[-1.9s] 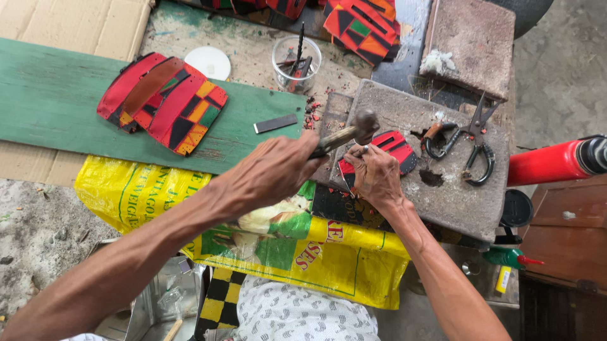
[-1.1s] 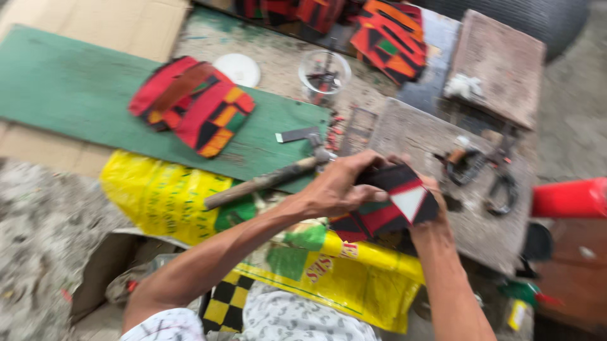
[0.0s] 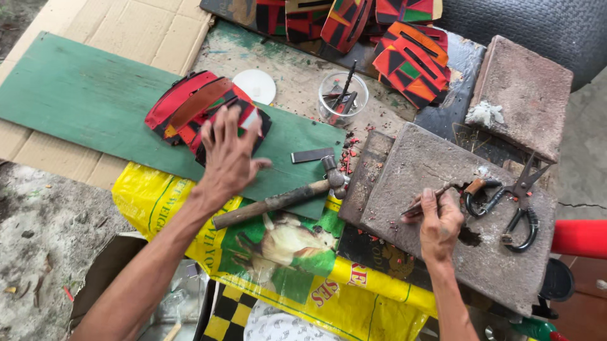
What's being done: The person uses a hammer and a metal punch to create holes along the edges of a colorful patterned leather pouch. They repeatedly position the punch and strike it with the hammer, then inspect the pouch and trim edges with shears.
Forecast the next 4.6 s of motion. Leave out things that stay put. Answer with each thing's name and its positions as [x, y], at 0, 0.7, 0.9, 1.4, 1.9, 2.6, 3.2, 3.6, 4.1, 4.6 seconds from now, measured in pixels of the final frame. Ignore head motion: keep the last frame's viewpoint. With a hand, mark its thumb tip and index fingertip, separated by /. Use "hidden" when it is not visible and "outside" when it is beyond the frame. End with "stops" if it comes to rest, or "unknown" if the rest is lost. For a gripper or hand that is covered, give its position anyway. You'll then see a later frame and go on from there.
patchwork leather pouch with white triangle: [237, 125] [199, 131] stops
thin metal hole punch: [424, 202] [401, 216] [420, 203] [412, 199] [333, 102] stops
patchwork leather pouch with green square and slot: [410, 72] [410, 72] [364, 76] [331, 70] [322, 175] [355, 165] [361, 172] [357, 186] [353, 183] [350, 180]
left hand: [257, 157]/[249, 121] [361, 100]/[382, 79] [376, 80]/[394, 57] [328, 68]/[312, 51] [319, 163]/[320, 147] [343, 128]/[353, 128] [348, 161]/[352, 146] [351, 161]/[361, 153] [340, 153]/[343, 153] [324, 154]/[330, 153]
right hand: [429, 190]/[421, 200] [397, 210]/[401, 223] [413, 213]/[409, 226] [399, 196]/[399, 196] [373, 188]/[354, 180] [398, 192]/[378, 183] [377, 199]/[382, 188] [381, 209]/[387, 197] [383, 196]/[398, 169] [374, 191]/[375, 177]

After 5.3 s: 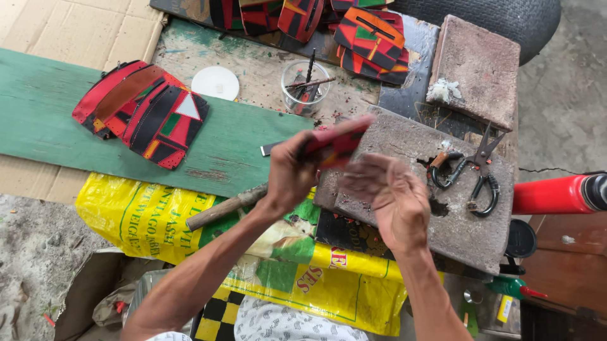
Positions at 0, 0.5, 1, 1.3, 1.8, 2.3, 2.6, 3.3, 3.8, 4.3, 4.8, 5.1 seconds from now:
patchwork leather pouch with green square and slot: [337, 144] [321, 142] [337, 170] [348, 161] [341, 161] [358, 158] [364, 168] [355, 161] [350, 162] [331, 183] [317, 141] [317, 141]
large shears with wrapped handles: [473, 165] [473, 165] [473, 165] [473, 165] [473, 165] [473, 165] [473, 165] [473, 165] [473, 165] [473, 165] [464, 164] [458, 167]
left hand: [325, 159]/[334, 135] [317, 147]/[317, 132] [311, 147]/[325, 144] [310, 140]/[317, 133] [294, 135]/[311, 138] [295, 144]/[319, 144] [330, 173]/[340, 164] [309, 153]/[314, 149] [296, 145]/[303, 140] [338, 190]/[344, 163] [323, 154]/[331, 145] [325, 152]/[340, 144]
right hand: [394, 168]/[376, 161] [358, 177]/[350, 170] [368, 184]/[368, 174] [375, 179]/[375, 159] [366, 175]/[364, 158] [390, 165]/[381, 150] [390, 167]/[381, 153] [380, 174]/[381, 158] [382, 166]/[383, 155] [400, 175]/[376, 178] [450, 183]/[482, 167] [463, 200]/[453, 179]

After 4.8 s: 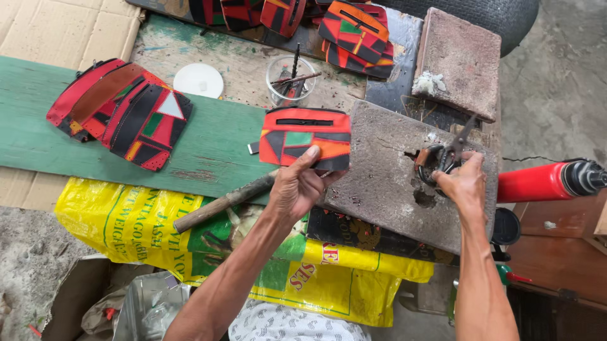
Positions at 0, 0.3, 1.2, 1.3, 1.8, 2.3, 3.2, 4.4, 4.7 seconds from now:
patchwork leather pouch with green square and slot: [305, 138] [305, 138] [325, 146] [329, 147] [313, 142] [309, 128] [314, 132] stops
large shears with wrapped handles: [450, 156] [443, 159] [387, 153] [387, 151] [391, 155] [363, 210] [353, 203] [356, 206] [357, 207]
left hand: [312, 151]/[319, 141] [313, 148]/[328, 140] [326, 155]/[341, 154] [328, 154]/[346, 154] [325, 151]/[338, 147] [321, 138]/[331, 134] [327, 143]/[340, 140] stops
right hand: [437, 175]/[467, 158] [449, 191]/[440, 171] [365, 180]/[377, 154] [364, 182]/[374, 155] [372, 174]/[381, 165] [349, 231]/[349, 227] [339, 218]/[343, 219] [345, 225]/[345, 228] [344, 223]/[346, 229]

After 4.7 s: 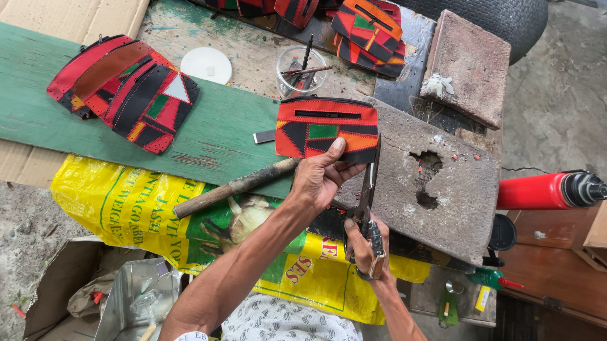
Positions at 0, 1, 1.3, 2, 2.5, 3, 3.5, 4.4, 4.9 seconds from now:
patchwork leather pouch with green square and slot: [327, 130] [324, 132] [336, 137] [384, 152] [384, 153] [387, 155] [343, 178] [338, 204] [340, 212]
large shears with wrapped handles: [366, 207] [451, 177] [446, 177] [449, 157] [449, 157] [449, 157] [450, 172] [447, 202] [372, 250]
left hand: [337, 142]/[348, 139] [342, 152]/[336, 158] [350, 163]/[345, 160] [318, 118]/[341, 137] [346, 142]/[345, 140] [347, 121]/[360, 118] [345, 154]/[342, 146] [345, 179]/[354, 174] [346, 184]/[355, 178]
right hand: [348, 222]/[349, 228] [441, 190]/[466, 188] [444, 182]/[459, 170] [403, 162]/[410, 147] [404, 164]/[412, 146] [410, 171]/[406, 152] [432, 202]/[449, 195] [424, 246]/[422, 227] [350, 266]/[346, 251]

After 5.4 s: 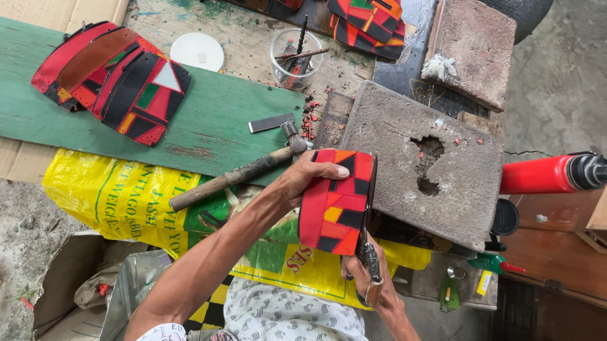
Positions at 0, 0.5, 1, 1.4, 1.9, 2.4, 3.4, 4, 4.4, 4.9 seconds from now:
patchwork leather pouch with green square and slot: [336, 201] [336, 202] [338, 203] [339, 204] [340, 214] [342, 200] [382, 159] [392, 160] [460, 147] [393, 162]
large shears with wrapped handles: [366, 239] [366, 238] [366, 238] [366, 238] [370, 236] [392, 222] [457, 178] [464, 176] [546, 177] [447, 173]
left hand: [343, 173]/[350, 166] [342, 174]/[348, 165] [345, 176]/[352, 169] [346, 176]/[352, 171] [346, 184]/[351, 176] [344, 174]/[351, 163] [344, 148]/[342, 132] [350, 155]/[355, 132] [379, 219]/[370, 187] [349, 143]/[354, 138]
right hand: [346, 255]/[344, 240] [349, 255]/[345, 246] [345, 247]/[343, 247] [346, 248]/[345, 246] [348, 244]/[347, 241] [374, 232]/[370, 245] [409, 180]/[421, 180] [418, 179]/[437, 177] [480, 172]/[503, 171] [411, 182]/[424, 188]

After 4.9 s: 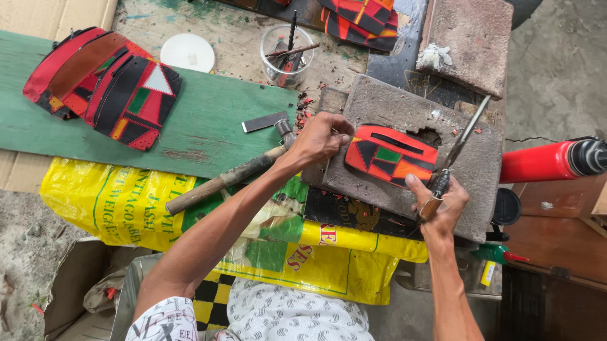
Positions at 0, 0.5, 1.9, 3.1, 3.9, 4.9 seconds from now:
ball-peen hammer with wooden handle: [235, 175] [235, 175] [235, 175] [235, 175] [235, 175] [328, 257]
large shears with wrapped handles: [446, 169] [431, 165] [456, 138] stops
flat metal chisel: [265, 121] [265, 121] [265, 121] [354, 135] [357, 139] [356, 144]
left hand: [346, 139]/[351, 134] [346, 161]/[347, 150] [263, 127]/[258, 116] [349, 149]/[361, 139] [342, 156]/[352, 145] [344, 157]/[349, 150]
right hand: [411, 177]/[425, 183] [400, 181]/[413, 179] [364, 173]/[360, 165] [366, 177]/[352, 161] [315, 207]/[312, 199] [317, 261]/[334, 228]

